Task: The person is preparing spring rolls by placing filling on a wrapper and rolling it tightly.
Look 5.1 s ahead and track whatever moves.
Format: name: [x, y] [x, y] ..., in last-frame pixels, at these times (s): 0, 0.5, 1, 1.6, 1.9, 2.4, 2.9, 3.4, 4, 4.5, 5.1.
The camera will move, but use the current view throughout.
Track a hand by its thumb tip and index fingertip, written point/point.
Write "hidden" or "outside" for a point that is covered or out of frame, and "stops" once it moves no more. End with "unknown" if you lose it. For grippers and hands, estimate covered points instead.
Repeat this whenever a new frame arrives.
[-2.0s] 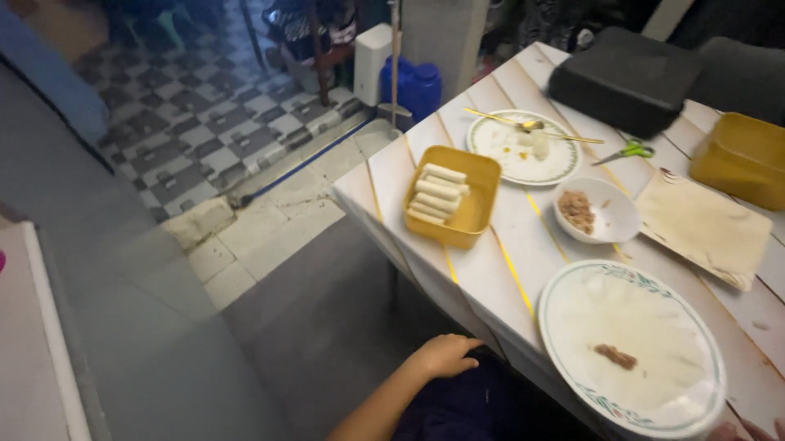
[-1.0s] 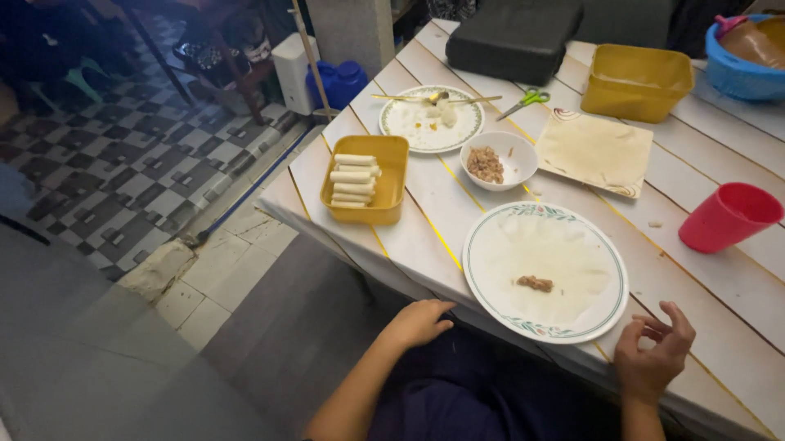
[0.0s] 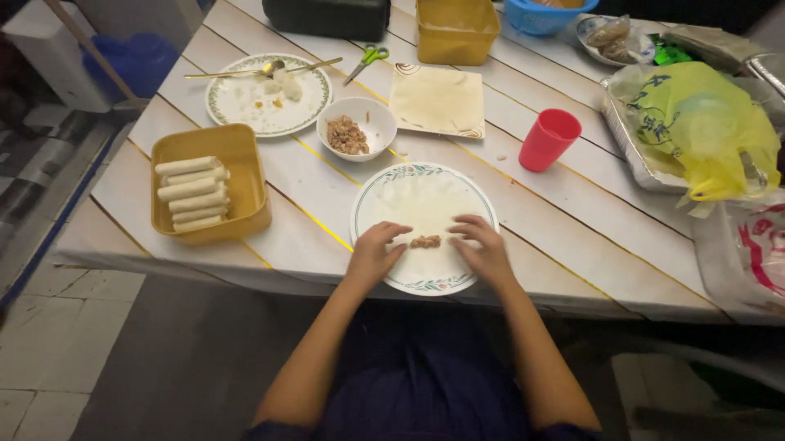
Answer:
left hand: [405, 247]/[410, 230] [421, 248]/[425, 222] [430, 242]/[429, 233] [434, 245]/[435, 214] [431, 243]/[431, 219] [433, 242]/[433, 221] [430, 244]/[432, 219] [424, 245]/[430, 219] [428, 242]/[428, 225] [435, 243]/[433, 234] [442, 242]/[437, 228]
right hand: [455, 241]/[452, 230] [433, 246]/[427, 225] [443, 236]/[440, 229] [446, 244]/[439, 220] [442, 246]/[436, 220] [454, 233]/[449, 218] [443, 246]/[439, 232] [444, 247]/[438, 228] [437, 243]/[434, 236] [441, 239]/[437, 229] [457, 236]/[449, 221]

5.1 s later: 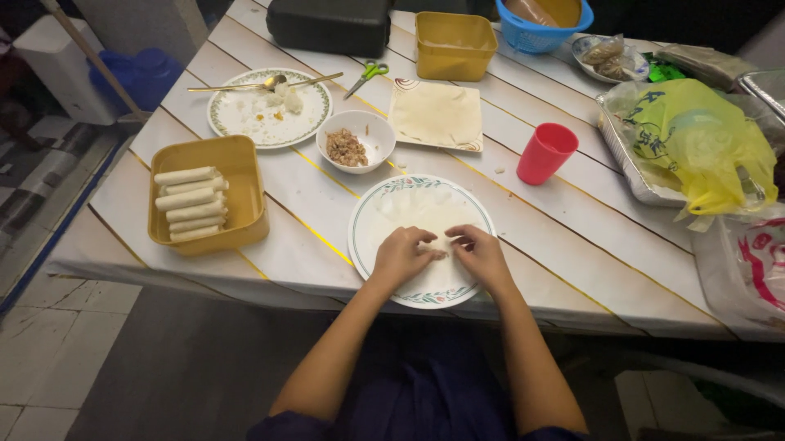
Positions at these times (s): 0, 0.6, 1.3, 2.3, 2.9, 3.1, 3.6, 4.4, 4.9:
left hand: [439, 256]/[434, 242] [425, 257]/[424, 248] [423, 260]/[424, 244] [425, 261]/[426, 243] [426, 260]/[424, 250] [425, 260]/[422, 252] [414, 260]/[415, 254] [420, 260]/[421, 246] [412, 258]/[418, 235]
right hand: [453, 250]/[446, 235] [452, 256]/[443, 251] [435, 260]/[431, 232] [440, 259]/[436, 247] [436, 258]/[435, 247] [437, 258]/[433, 248] [435, 260]/[433, 250] [437, 261]/[432, 242] [434, 261]/[428, 234]

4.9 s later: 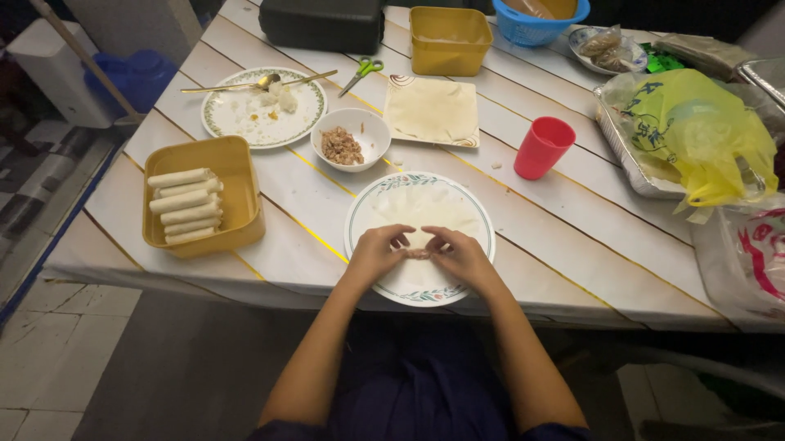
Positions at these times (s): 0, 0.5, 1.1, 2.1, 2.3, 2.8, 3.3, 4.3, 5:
thin spring roll wrapper: [421, 222] [421, 222] [410, 235] [426, 228] [421, 229] [432, 227] [439, 232] [439, 225] [438, 233]
portion of brown meat filling: [418, 254] [418, 254] [416, 256] hidden hidden hidden [440, 250] stops
left hand: [409, 256]/[414, 233] [413, 258]/[417, 240] [372, 229]/[368, 202] [407, 252]/[407, 239] [406, 257]/[408, 246] [406, 233]/[406, 214] [409, 234]/[409, 211] [408, 231]/[408, 209] [409, 229]/[400, 192]
right hand: [431, 259]/[424, 232] [426, 258]/[417, 235] [412, 260]/[406, 234] [430, 246]/[424, 237] [434, 240]/[420, 229] [418, 253]/[416, 240] [550, 148]/[553, 147] [519, 135]/[534, 167] [448, 245]/[410, 225]

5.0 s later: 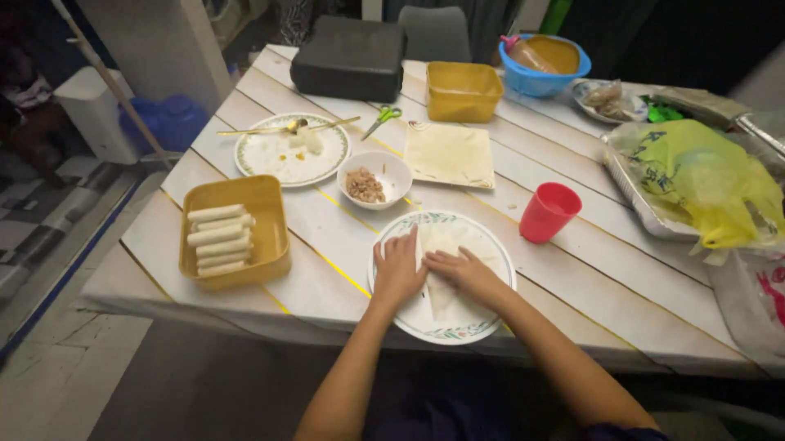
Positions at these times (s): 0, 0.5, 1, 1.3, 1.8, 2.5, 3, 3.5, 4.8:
left hand: [423, 264]/[415, 229] [429, 283]/[427, 278] [433, 281]/[428, 273] [434, 283]/[426, 264] [481, 262]/[502, 247] [491, 255]/[495, 254] [488, 255]/[498, 251] [437, 265]/[447, 262] [436, 272]/[439, 256]
right hand: [461, 282]/[424, 261] [459, 262]/[418, 243] [456, 251]/[431, 245] [480, 270]/[466, 250] [518, 277]/[518, 261] [526, 276]/[522, 260] [528, 275]/[523, 259] [486, 289]/[483, 270] [464, 284]/[456, 268]

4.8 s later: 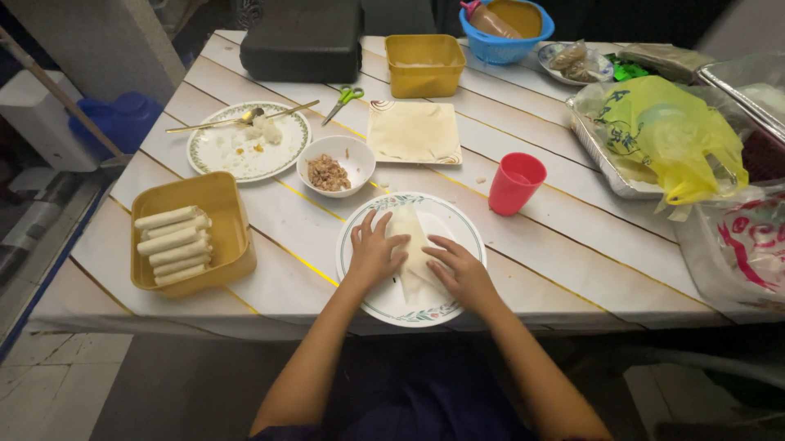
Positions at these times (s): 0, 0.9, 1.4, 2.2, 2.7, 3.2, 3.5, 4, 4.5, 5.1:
left hand: [404, 256]/[406, 240] [402, 262]/[399, 244] [398, 251]/[392, 244] [400, 260]/[397, 244] [404, 263]/[410, 245] [403, 272]/[411, 255] [405, 271]/[410, 256] [407, 270]/[408, 246] [412, 262]/[404, 266] [408, 267]/[401, 269]
right hand: [429, 266]/[420, 251] [417, 269]/[413, 246] [417, 269]/[415, 252] [492, 174]/[508, 193] [471, 216]/[454, 200] [435, 245]/[400, 229] [417, 234]/[389, 225] [510, 176]/[516, 182] [460, 232]/[453, 229] [436, 262]/[430, 232]

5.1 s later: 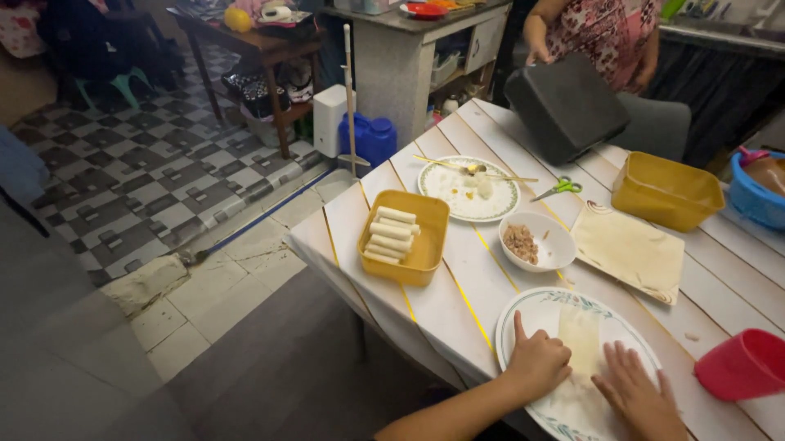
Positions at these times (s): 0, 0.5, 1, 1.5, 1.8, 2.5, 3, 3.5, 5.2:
right hand: [594, 383]/[600, 349] [601, 397]/[601, 366] [585, 430]/[575, 398] [573, 421]/[574, 388] [569, 426]/[568, 396] [585, 385]/[584, 358] [608, 394]/[588, 382] [745, 351]/[737, 371] [594, 378]/[584, 349]

